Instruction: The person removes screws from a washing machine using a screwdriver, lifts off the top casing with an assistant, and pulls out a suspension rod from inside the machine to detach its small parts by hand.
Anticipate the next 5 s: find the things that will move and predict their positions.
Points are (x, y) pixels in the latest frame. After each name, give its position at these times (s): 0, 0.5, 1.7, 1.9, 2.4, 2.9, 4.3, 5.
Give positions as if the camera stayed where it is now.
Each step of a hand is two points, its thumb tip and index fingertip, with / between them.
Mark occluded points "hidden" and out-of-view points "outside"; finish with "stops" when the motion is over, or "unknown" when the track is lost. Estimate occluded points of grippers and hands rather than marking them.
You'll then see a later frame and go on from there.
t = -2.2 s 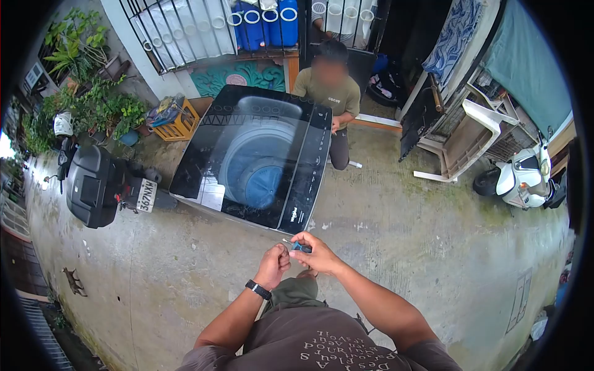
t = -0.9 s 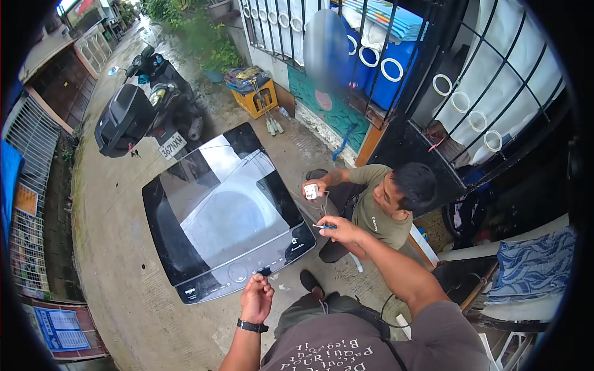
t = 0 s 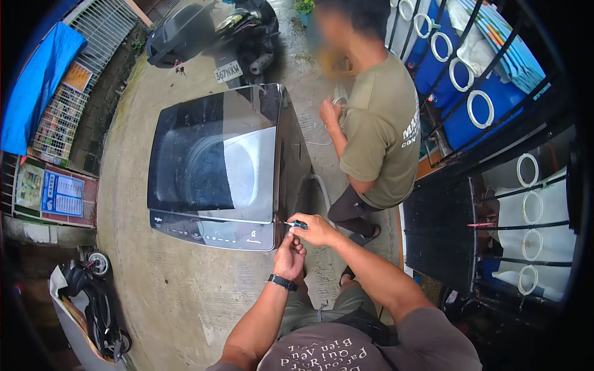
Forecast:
small screws: hidden hidden (254, 233) (254, 233) (253, 233) hidden (283, 250) hidden
left hand: (292, 233)/(296, 236) (284, 229)/(288, 233) (284, 237)/(263, 233) (284, 234)/(263, 231) (284, 230)/(262, 232) (266, 228)/(265, 236) (280, 247)/(285, 247) (284, 231)/(288, 233)

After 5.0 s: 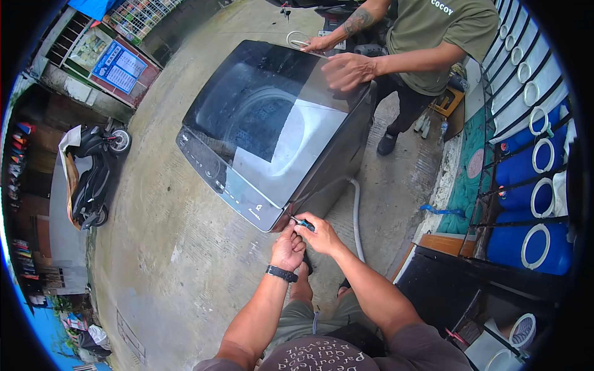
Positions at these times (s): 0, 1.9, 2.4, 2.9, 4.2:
right hand: (298, 227)/(298, 218) (302, 222)/(303, 226) (303, 223)/(306, 225) (305, 227)/(309, 223) (306, 225)/(308, 220)

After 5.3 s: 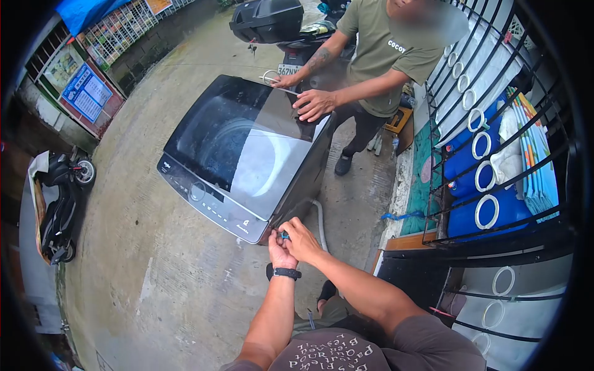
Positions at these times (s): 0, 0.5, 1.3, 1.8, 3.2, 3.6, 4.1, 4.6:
stubby blue and black screwdriver: (284, 236) (290, 237) (280, 230) (281, 241) (263, 181) (231, 191) (235, 213) (245, 212)
left hand: (272, 230)/(277, 232) (273, 230)/(277, 230) (270, 244)/(273, 242) (276, 242)/(281, 244) (306, 95)/(312, 81) (307, 85)/(315, 76) (314, 76)/(329, 59) (325, 78)/(337, 61)
right hand: (287, 241)/(282, 230) (287, 241)/(288, 229) (275, 232)/(279, 229) (279, 256)/(278, 251) (252, 178)/(265, 169) (223, 185)/(237, 179) (228, 207)/(242, 202) (237, 206)/(252, 202)

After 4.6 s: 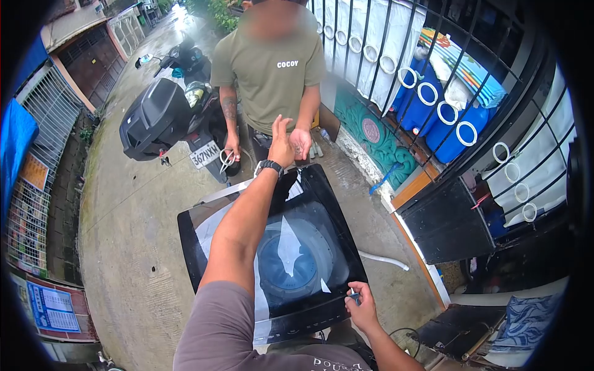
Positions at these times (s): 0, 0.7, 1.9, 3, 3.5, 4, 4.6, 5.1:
stubby blue and black screwdriver: (355, 297) (355, 291) (368, 241) (375, 218) hidden hidden hidden hidden
washing machine top casing with glass lid: (276, 252) (276, 252) (272, 260) (275, 259) (268, 258) (253, 237) (245, 209) (254, 226)
left hand: (289, 141)/(290, 119) (301, 133)/(299, 128) (190, 298)/(210, 293) (180, 304)/(198, 299) (160, 284)/(178, 286) (136, 266)/(152, 269) (127, 238)/(144, 247) (131, 251)/(156, 257)
right hand: (346, 300)/(350, 286) (344, 294)/(351, 278) (360, 243)/(361, 240) (363, 221)/(365, 222) (367, 197)/(363, 194) (367, 176)/(356, 182) (363, 139)/(357, 153) (373, 156)/(368, 171)

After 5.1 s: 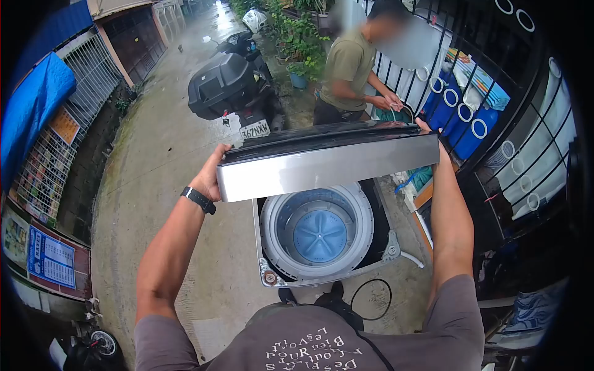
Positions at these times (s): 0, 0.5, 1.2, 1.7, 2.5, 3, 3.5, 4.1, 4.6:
stubby blue and black screwdriver: hidden hidden hidden (397, 183) (339, 164) (342, 132) (330, 115) (314, 111) (326, 129)
washing machine top casing with glass lid: (327, 158) (312, 162) (324, 148) (328, 140) (326, 138) (324, 124) (314, 116) (325, 121) (332, 130)
left hand: (229, 145)/(247, 159) (212, 158)/(231, 171) (227, 133)/(241, 147) (232, 128)/(250, 145) (218, 154)/(231, 122) (234, 149)/(232, 107) (222, 112)/(239, 115) (249, 151)/(257, 157) (251, 156)/(257, 161)
right hand: (414, 118)/(410, 130) (410, 117)/(402, 127) (424, 119)/(419, 121) (412, 167)/(412, 167) (344, 137)/(363, 142) (344, 105)/(355, 107) (321, 90)/(360, 106) (304, 88)/(329, 93) (317, 108)/(343, 106)

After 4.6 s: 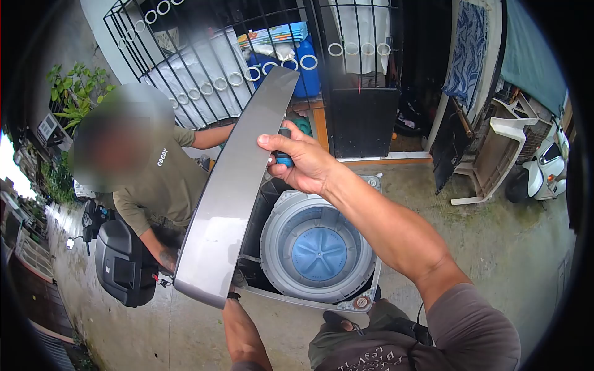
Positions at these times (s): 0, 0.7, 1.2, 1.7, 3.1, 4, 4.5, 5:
stubby blue and black screwdriver: (283, 152) (245, 135) (219, 128) (254, 134) (359, 300) (380, 311) (373, 294) hidden
washing machine top casing with glass lid: (237, 185) (197, 195) (188, 216) (202, 204) (204, 196) stops
round white washer tub with blue bottom: (318, 246) (318, 246) (318, 246) (318, 246) (307, 235) stops
left hand: (214, 279)/(221, 277) (210, 290)/(212, 285) (225, 290)/(225, 288) (284, 305)/(274, 306) (353, 296)/(352, 298) (369, 311)/(367, 309) (366, 288)/(357, 292) (322, 288)/(310, 284)
right hand: (264, 142)/(268, 127) (220, 131)/(232, 118) (187, 128)/(199, 124) (240, 111)/(235, 129) (351, 265)/(343, 265) stops

